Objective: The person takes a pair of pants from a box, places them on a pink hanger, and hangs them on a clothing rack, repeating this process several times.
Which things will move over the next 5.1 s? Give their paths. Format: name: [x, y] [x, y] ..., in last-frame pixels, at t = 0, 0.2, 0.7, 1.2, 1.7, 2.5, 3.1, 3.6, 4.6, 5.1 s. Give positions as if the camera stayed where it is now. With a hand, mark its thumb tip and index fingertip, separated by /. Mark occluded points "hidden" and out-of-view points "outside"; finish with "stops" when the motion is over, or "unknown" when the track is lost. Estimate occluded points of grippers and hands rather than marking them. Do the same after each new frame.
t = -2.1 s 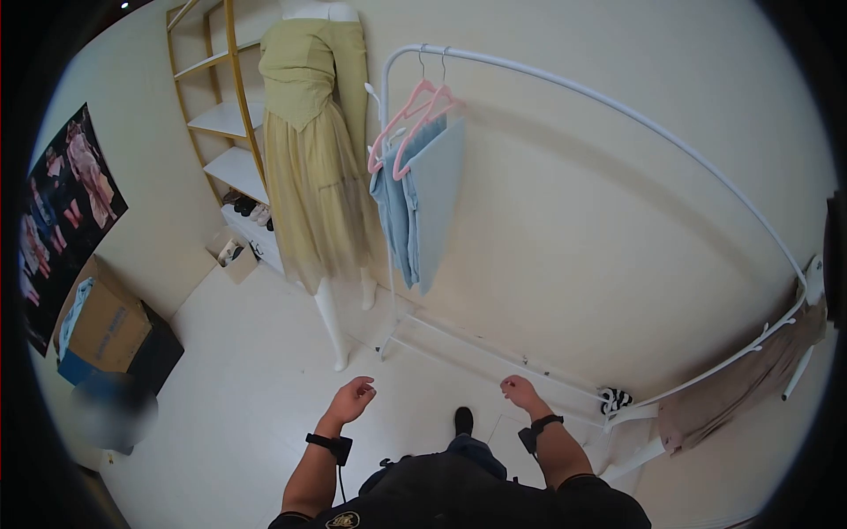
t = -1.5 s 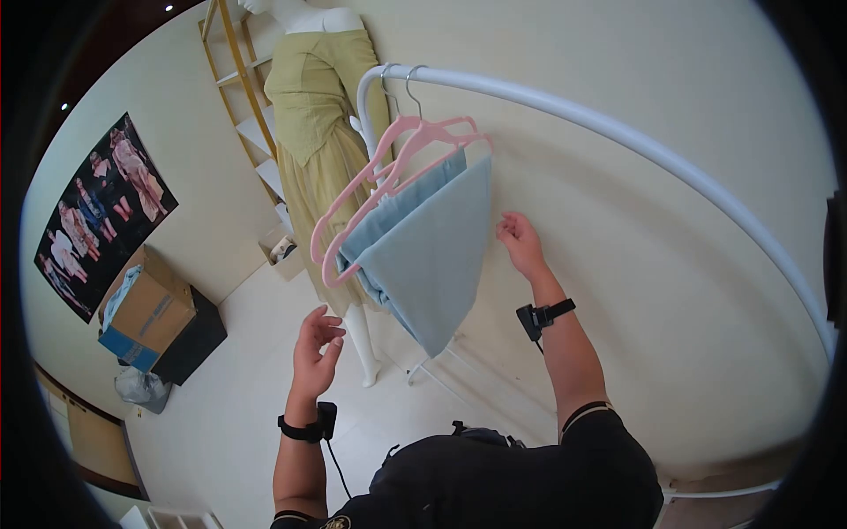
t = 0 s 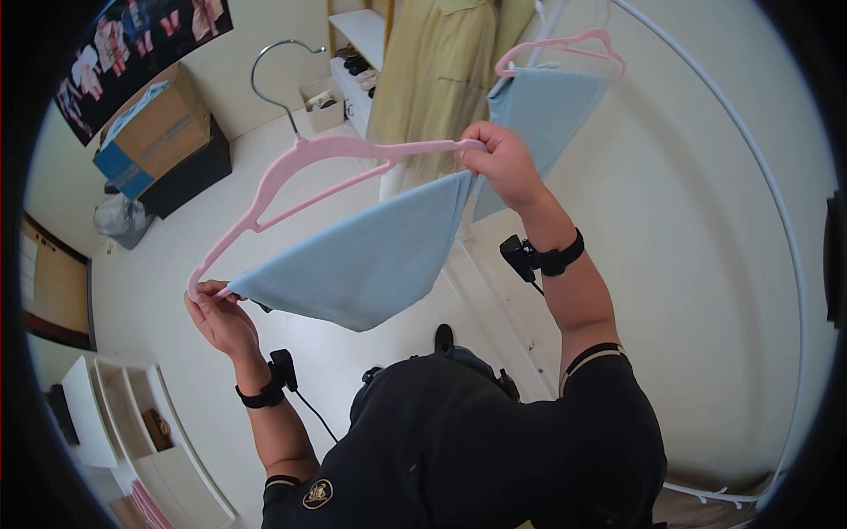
pink plastic hanger: [324, 179] [294, 190] [266, 214] [240, 114] [218, 83] [196, 140] [198, 117] [176, 96] [165, 54] [154, 53]
light blue pants: [364, 262] [334, 253] [287, 257] [257, 168] [216, 128] [199, 139] [157, 76] [126, 106] [117, 92] [145, 94]
left hand: [192, 295]/[209, 285] [193, 300]/[206, 290] [192, 306]/[199, 294] [222, 215]/[199, 212] [205, 162]/[195, 163] [186, 127]/[191, 122] [136, 101]/[138, 98] [92, 139]/[94, 135] [77, 90]/[76, 91] [105, 120]/[104, 121]
right hand: [461, 146]/[461, 148] [396, 162]/[401, 157] [304, 199]/[309, 195] [270, 104]/[282, 102] [241, 75]/[252, 76] [217, 130]/[221, 131] [216, 110]/[221, 111] [190, 93]/[193, 96] [171, 61]/[173, 62] [156, 65]/[157, 63]

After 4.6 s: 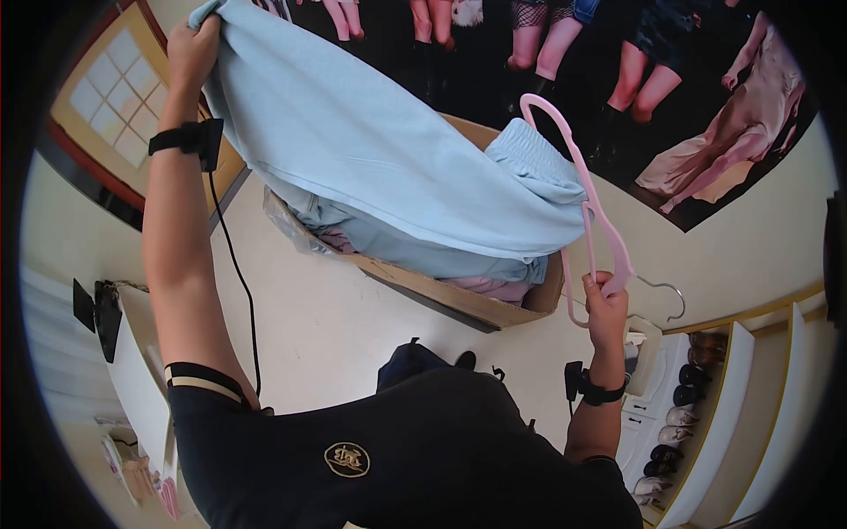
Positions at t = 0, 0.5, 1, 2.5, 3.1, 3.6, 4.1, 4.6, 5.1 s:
pink plastic hanger: [589, 218] [577, 184] [596, 178] [570, 213] [468, 217] [462, 235] [268, 353] [215, 426] [197, 476]
light blue pants: [377, 152] [458, 164] [407, 166] [429, 173] stops
left hand: [214, 20]/[218, 16] [334, 109]/[333, 104] [376, 174]/[400, 140] [427, 209]/[442, 182] [376, 191]/[372, 144] [392, 316]/[372, 275] [263, 402]/[234, 404] [239, 474]/[221, 473] [243, 510]/[230, 512]
right hand: [585, 279]/[585, 281] [549, 244]/[555, 245] [531, 221]/[540, 226] [517, 264]/[523, 258] [517, 253]/[511, 248] [417, 283]/[412, 268] [253, 385]/[244, 368] [220, 460]/[213, 445] [184, 445]/[165, 442]

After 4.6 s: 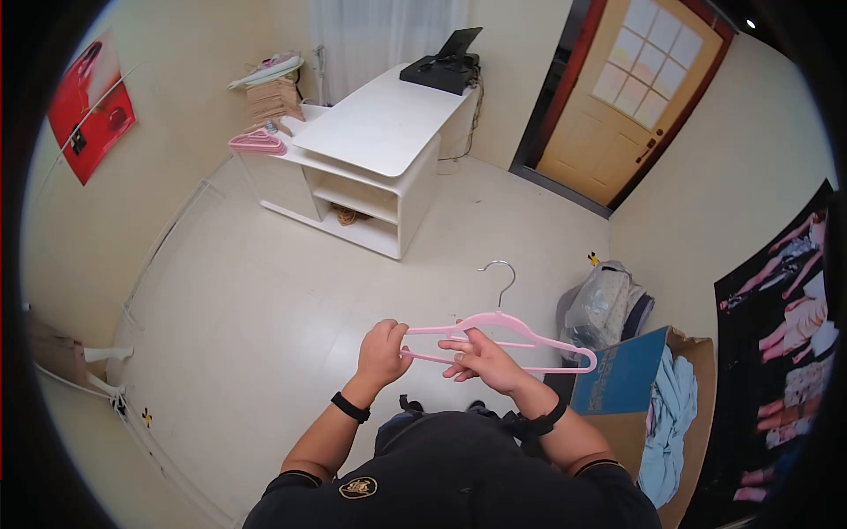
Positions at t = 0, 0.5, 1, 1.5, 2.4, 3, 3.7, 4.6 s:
pink plastic hanger: [500, 341] [369, 263] [341, 224] [259, 212] [238, 146] [250, 129] [258, 138] [260, 141]
left hand: [405, 348]/[406, 326] [322, 325]/[309, 300] [301, 277]/[290, 258] [228, 255]/[222, 240] [210, 169]/[207, 157] [223, 142]/[227, 130] [234, 147]/[241, 136] [235, 149]/[243, 138]
right hand: [458, 355]/[457, 323] [428, 259]/[424, 223] [395, 219]/[381, 190] [303, 200]/[302, 184] [269, 144]/[271, 133] [271, 135]/[278, 125] [270, 148]/[281, 137] [271, 151]/[282, 140]

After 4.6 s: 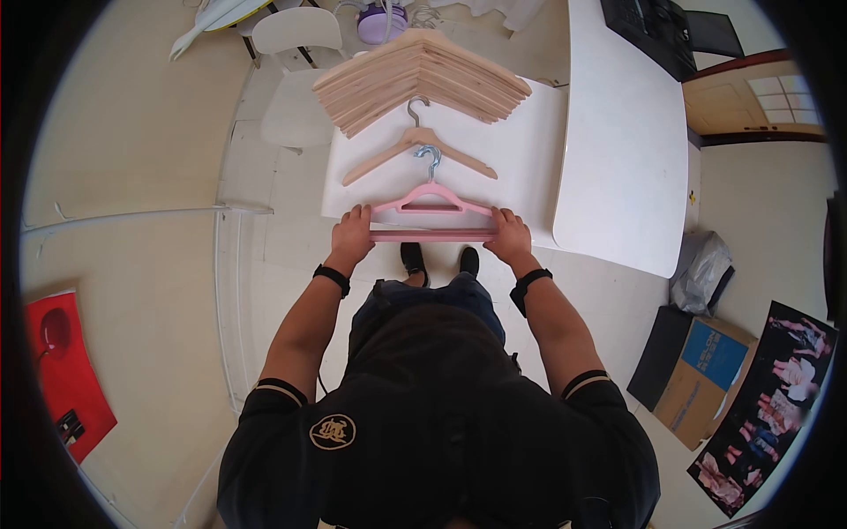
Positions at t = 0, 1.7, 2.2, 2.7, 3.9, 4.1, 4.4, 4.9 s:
left hand: [369, 245]/[366, 208] [416, 442]/[412, 439] unknown
right hand: [489, 245]/[495, 208] [402, 343]/[396, 331] unknown

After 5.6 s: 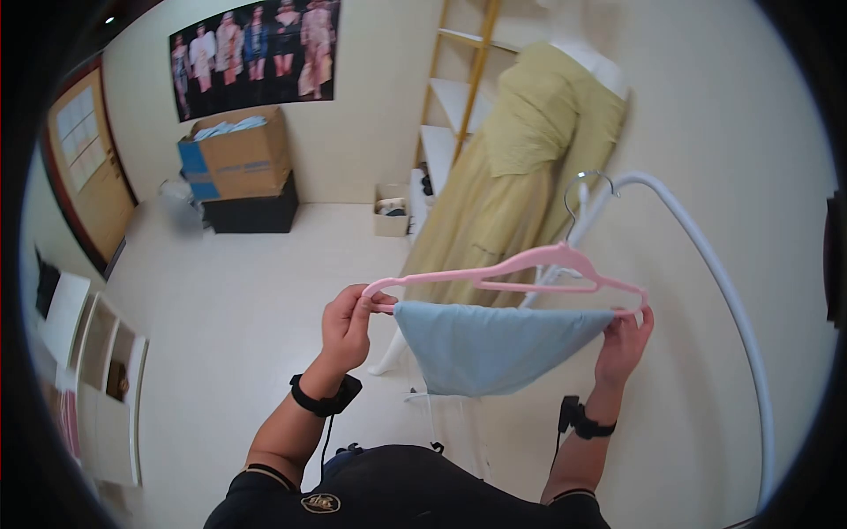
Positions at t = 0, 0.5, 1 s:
pink plastic hanger: [523, 280] [336, 357] [236, 357]
light blue pants: [492, 344] [359, 397] [284, 391]
left hand: [367, 296]/[383, 293] [232, 361]/[244, 361] [177, 368]/[178, 359]
right hand: [629, 322]/[640, 302] [425, 362]/[430, 368] [285, 356]/[292, 354]

